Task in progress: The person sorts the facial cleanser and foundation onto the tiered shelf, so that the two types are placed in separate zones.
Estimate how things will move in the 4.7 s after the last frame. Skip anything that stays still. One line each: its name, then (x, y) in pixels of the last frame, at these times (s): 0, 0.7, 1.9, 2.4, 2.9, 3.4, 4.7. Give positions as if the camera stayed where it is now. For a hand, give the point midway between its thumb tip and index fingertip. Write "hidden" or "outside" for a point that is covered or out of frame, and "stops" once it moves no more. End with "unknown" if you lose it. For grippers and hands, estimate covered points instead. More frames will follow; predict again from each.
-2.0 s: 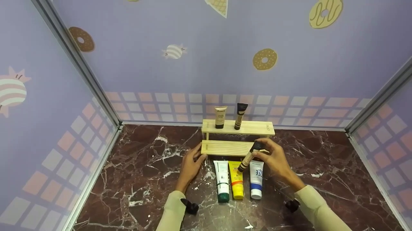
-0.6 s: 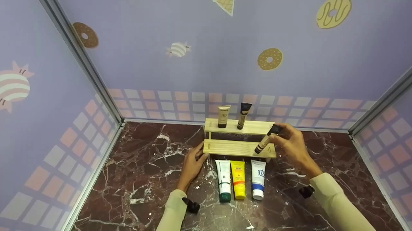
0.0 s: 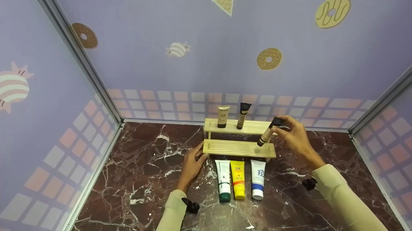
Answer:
slim beige and black foundation tube: (270, 132) (268, 122) (262, 115) stops
right hand: (271, 122) (267, 113) (260, 106) (264, 107) (272, 120) (268, 140) (267, 163)

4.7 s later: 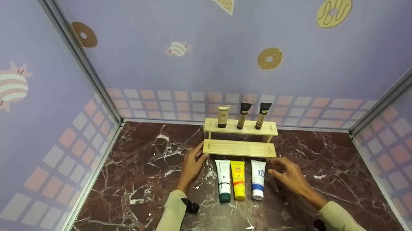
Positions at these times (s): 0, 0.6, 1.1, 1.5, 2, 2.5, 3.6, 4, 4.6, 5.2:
white and blue cleanser tube: (258, 180) (258, 180) (258, 180) (258, 180) (258, 179) (258, 180) (259, 182) (260, 182) (261, 174) (262, 161)
right hand: (267, 164) (264, 170) (261, 171) (258, 170) (256, 169) (255, 169) (258, 171) (258, 172) (260, 166) (260, 155)

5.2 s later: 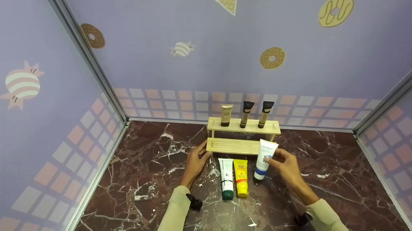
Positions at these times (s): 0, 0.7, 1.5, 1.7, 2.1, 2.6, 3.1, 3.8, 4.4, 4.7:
white and blue cleanser tube: (265, 159) (261, 150) (260, 147) (258, 146) (255, 144) (252, 141) (247, 140) (236, 138) (230, 137) (229, 136)
right hand: (263, 153) (260, 144) (259, 142) (257, 141) (254, 139) (251, 136) (246, 136) (236, 134) (230, 132) (228, 133)

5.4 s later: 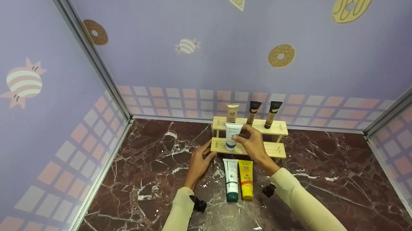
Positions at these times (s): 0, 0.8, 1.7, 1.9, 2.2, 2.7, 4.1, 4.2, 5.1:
right hand: (232, 132) (230, 132) (248, 138) (249, 140) (251, 146) (251, 156) (247, 171) stops

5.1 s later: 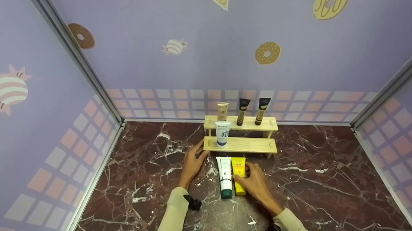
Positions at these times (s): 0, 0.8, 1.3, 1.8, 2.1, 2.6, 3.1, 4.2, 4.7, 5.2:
yellow cleanser tube: (239, 176) (239, 176) (239, 176) (241, 176) (243, 176) (247, 173) (249, 171) (253, 159) (253, 153) (253, 147)
right hand: (237, 167) (238, 167) (237, 169) (239, 172) (241, 173) (245, 171) (247, 169) (251, 156) (251, 151) (250, 145)

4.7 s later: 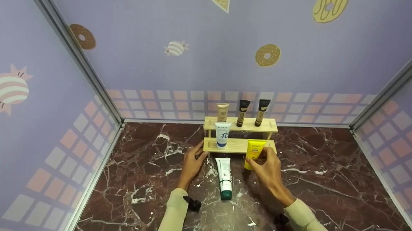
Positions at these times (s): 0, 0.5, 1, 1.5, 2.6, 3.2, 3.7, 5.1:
yellow cleanser tube: (253, 155) (253, 148) (251, 139) (248, 135) (241, 136) stops
right hand: (251, 153) (250, 146) (247, 138) (245, 134) (240, 133) (242, 136) (244, 147) (235, 170)

